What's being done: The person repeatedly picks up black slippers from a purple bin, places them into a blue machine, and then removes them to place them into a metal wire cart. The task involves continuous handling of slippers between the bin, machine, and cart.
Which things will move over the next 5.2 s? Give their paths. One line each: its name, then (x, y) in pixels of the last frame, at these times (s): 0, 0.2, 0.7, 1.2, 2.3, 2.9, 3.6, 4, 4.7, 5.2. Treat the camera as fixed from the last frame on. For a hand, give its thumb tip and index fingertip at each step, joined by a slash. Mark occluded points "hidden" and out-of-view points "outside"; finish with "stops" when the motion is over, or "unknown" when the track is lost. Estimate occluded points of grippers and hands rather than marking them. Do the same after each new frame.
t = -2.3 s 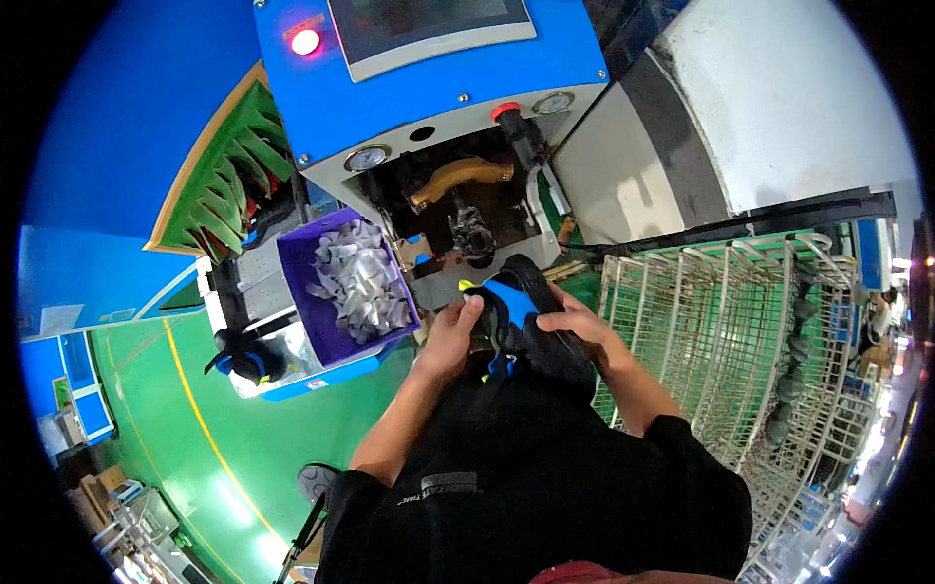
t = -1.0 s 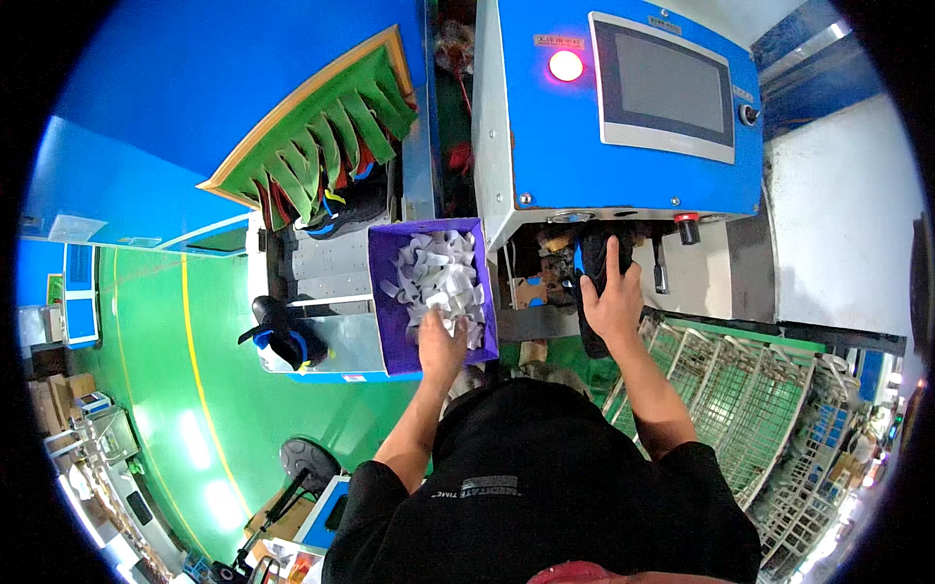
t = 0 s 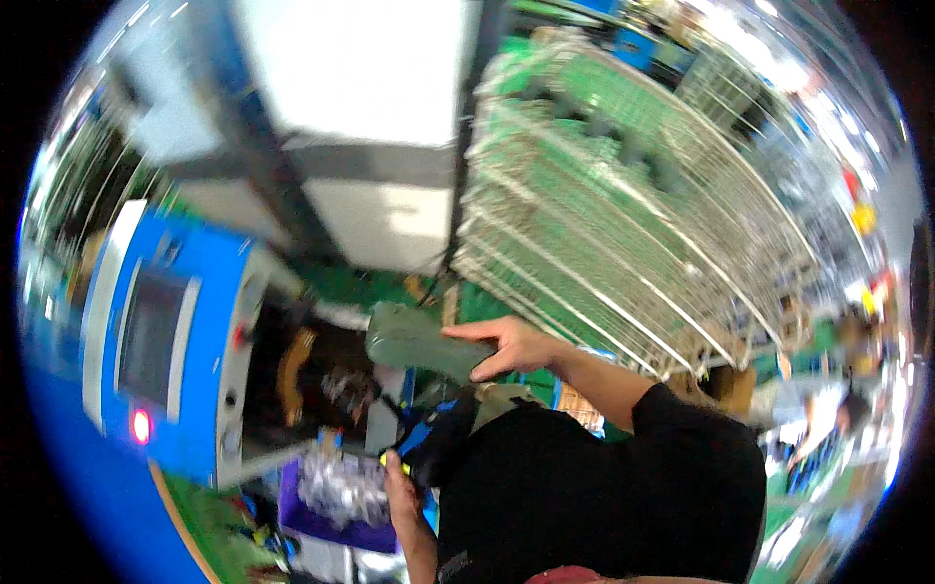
black and blue shoe: (435, 438) (444, 408) (464, 387) (345, 571) outside hidden hidden hidden hidden hidden
black and blue shoe: (272, 528) (272, 528) (272, 528) (272, 528) (272, 528) (274, 528) outside (350, 515) (398, 402) (412, 414)
green shoe last: (424, 343) (662, 213) (679, 197) hidden hidden hidden hidden hidden hidden hidden
white plastic insert: hidden hidden hidden hidden hidden hidden hidden hidden (344, 417) (381, 436)
left hand: (390, 449)/(403, 447) (412, 419)/(415, 418) (448, 399)/(440, 401) outside outside (266, 531)/(288, 523) outside (360, 508)/(341, 523) (367, 458)/(383, 450) (382, 429)/(392, 431)
right hand: (480, 379)/(449, 332) (658, 255)/(675, 220) (681, 195)/(682, 191) (505, 281)/(493, 270) (338, 437)/(318, 446) (227, 447)/(193, 426) (304, 510)/(257, 496) (368, 509)/(309, 468) (396, 375)/(371, 384) (409, 396)/(389, 378)

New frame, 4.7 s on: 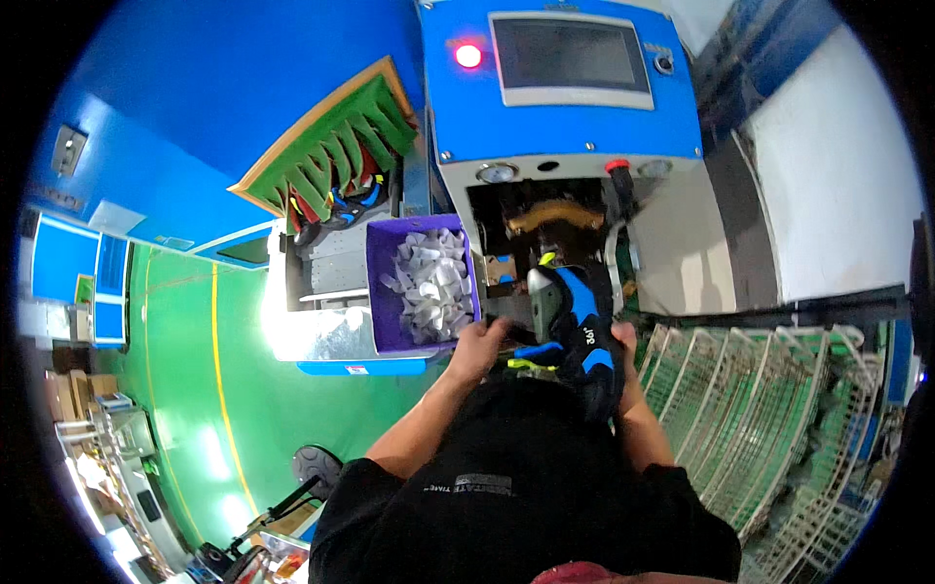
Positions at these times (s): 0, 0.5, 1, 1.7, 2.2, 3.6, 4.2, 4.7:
black and blue shoe: (580, 336) (572, 352) (573, 270) (556, 330) (579, 333) (565, 253) (529, 378) (542, 362)
green shoe last: (544, 302) hidden hidden (531, 312) (555, 314) hidden (574, 293) (681, 386)
white plastic insert: (538, 279) (526, 319) (456, 317) hidden hidden hidden hidden hidden
left hand: (503, 312)/(511, 325) (537, 320)/(532, 329) (473, 322)/(459, 327) (508, 335)/(492, 320) (548, 373)/(548, 354) (510, 331)/(509, 326) (534, 346)/(539, 373) (526, 342)/(522, 346)
right hand: (605, 326)/(577, 296) (589, 345)/(585, 312) (560, 269)/(605, 223) (576, 310)/(571, 296) (603, 329)/(581, 320) (556, 271)/(600, 231) (582, 327)/(590, 312) (665, 420)/(695, 393)

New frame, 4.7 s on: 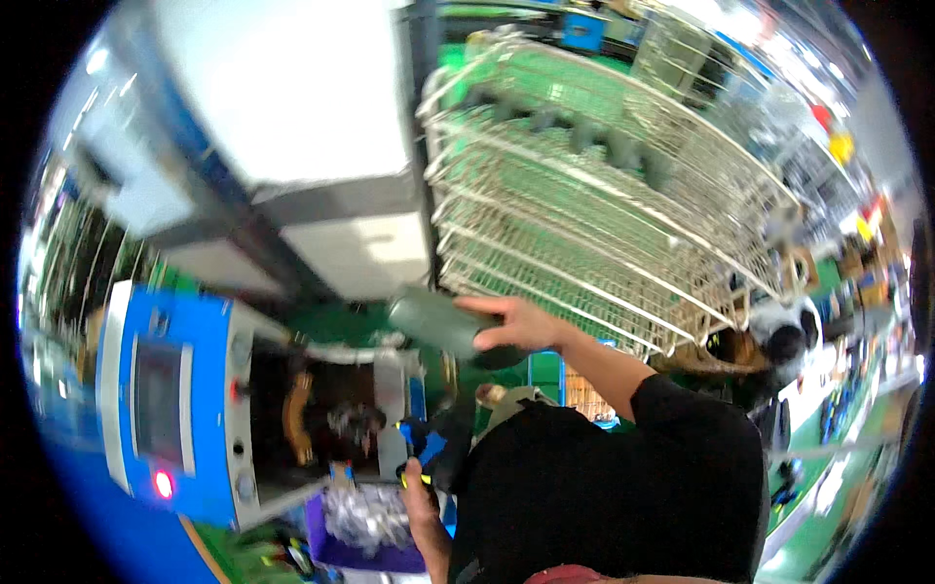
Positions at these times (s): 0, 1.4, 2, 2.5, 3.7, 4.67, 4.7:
black and blue shoe: (435, 445) outside outside stops
black and blue shoe: outside outside outside outside (347, 419) (347, 426) (365, 433)
left hand: (410, 463)/(420, 461) outside outside outside (393, 470)/(399, 476) (385, 460)/(405, 451) (383, 457)/(409, 447)
right hand: (482, 345)/(463, 305) (352, 368)/(330, 360) (254, 467)/(218, 437) (284, 504)/(238, 486) (351, 418)/(320, 375) (362, 424)/(325, 391) (380, 427)/(341, 398)

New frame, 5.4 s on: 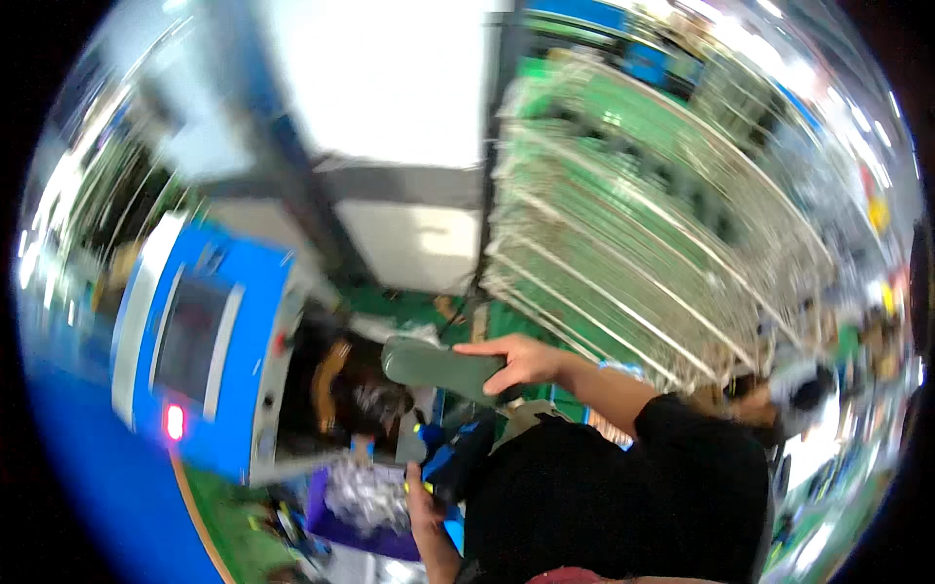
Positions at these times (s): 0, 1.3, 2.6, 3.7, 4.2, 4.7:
black and blue shoe: (456, 453) outside outside hidden hidden hidden
black and blue shoe: (299, 540) (299, 540) (299, 540) (369, 487) (447, 403) (460, 397)
green shoe last: (287, 532) (287, 532) hidden hidden (428, 413) hidden
left hand: (411, 462)/(426, 461) outside (414, 582)/outside (376, 537)/(352, 558) (397, 461)/(405, 453) (405, 443)/(409, 443)
right hand: (489, 388)/(459, 349) (545, 235)/(540, 214) (236, 446)/(212, 437) (367, 544)/(301, 489) (422, 396)/(406, 406) (432, 411)/(390, 388)

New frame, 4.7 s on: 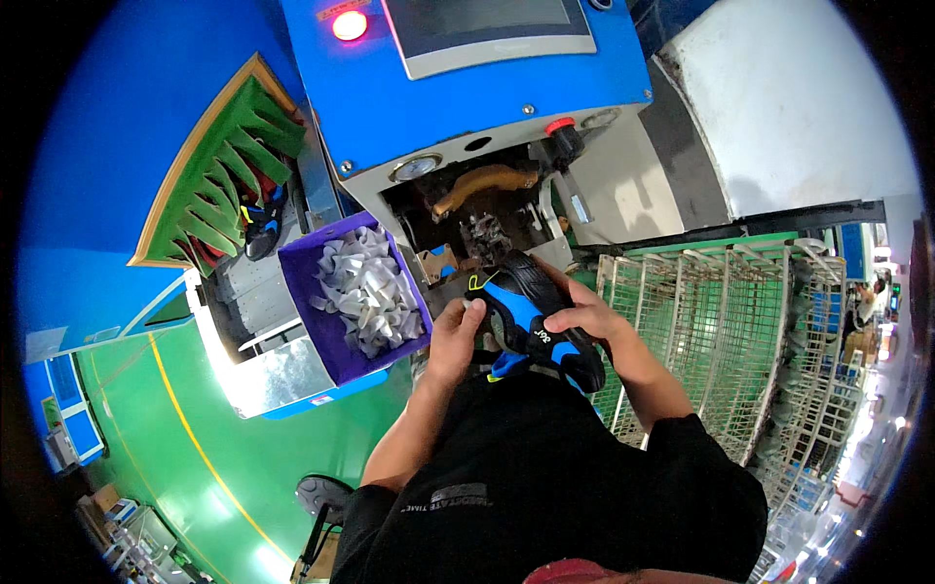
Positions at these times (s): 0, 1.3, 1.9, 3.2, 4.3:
black and blue shoe: (538, 321) (522, 262) (485, 355) (559, 352) (295, 387)
green shoe last: hidden hidden (506, 249) (725, 514) hidden
left hand: (482, 307)/(479, 307) (473, 282)/(489, 294) (482, 336)/(478, 344) (539, 359)/(530, 333) (284, 430)/(288, 440)
right hand: (549, 325)/(532, 261) (517, 293)/(533, 241) (508, 293)/(515, 261) (740, 507)/(734, 513) (378, 162)/(379, 115)

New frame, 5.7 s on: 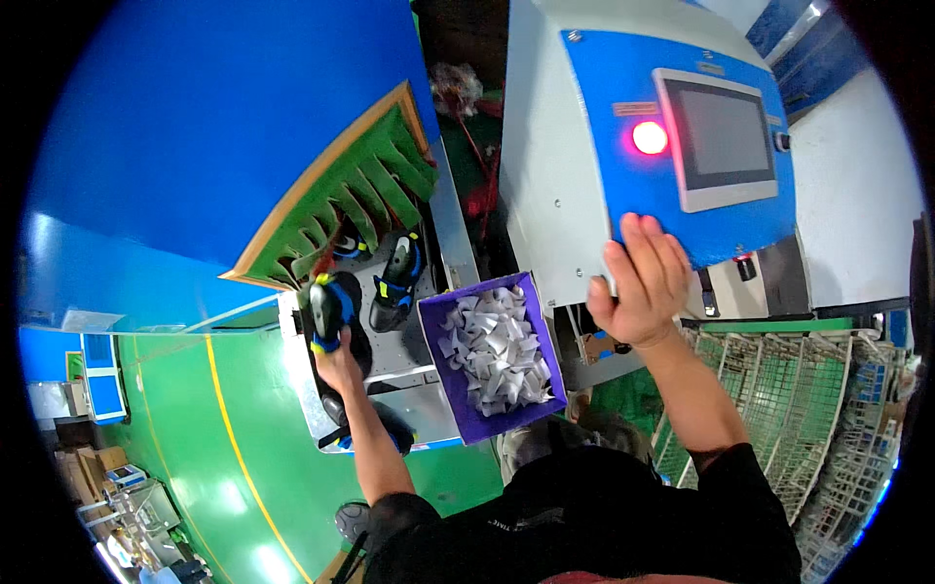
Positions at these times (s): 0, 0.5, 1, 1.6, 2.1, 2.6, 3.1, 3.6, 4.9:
black and blue shoe: (336, 321) (674, 463) (718, 426) (691, 406) (685, 345) (665, 338) (686, 415) (648, 462) (705, 442)
green shoe last: hidden (564, 389) (636, 400) hidden hidden hidden (651, 321) (640, 344) hidden
white plastic insert: hidden hidden hidden (620, 380) (632, 351) (515, 382) hidden hidden hidden
left hand: (351, 331)/(333, 332) (602, 457)/(578, 404) (627, 418)/(622, 429) (624, 390)/(620, 386) (635, 360)/(628, 360) (534, 380)/(520, 382) (629, 374)/(644, 403) (591, 402)/(581, 409) (594, 420)/(582, 406)
right hand: (600, 283)/(615, 242) (639, 398)/(612, 394) (686, 410)/(675, 359) (680, 399)/(681, 339) (658, 337)/(675, 279) (642, 322)/(658, 274) (665, 428)/(682, 391) (633, 400)/(644, 358) (779, 541)/(782, 550)

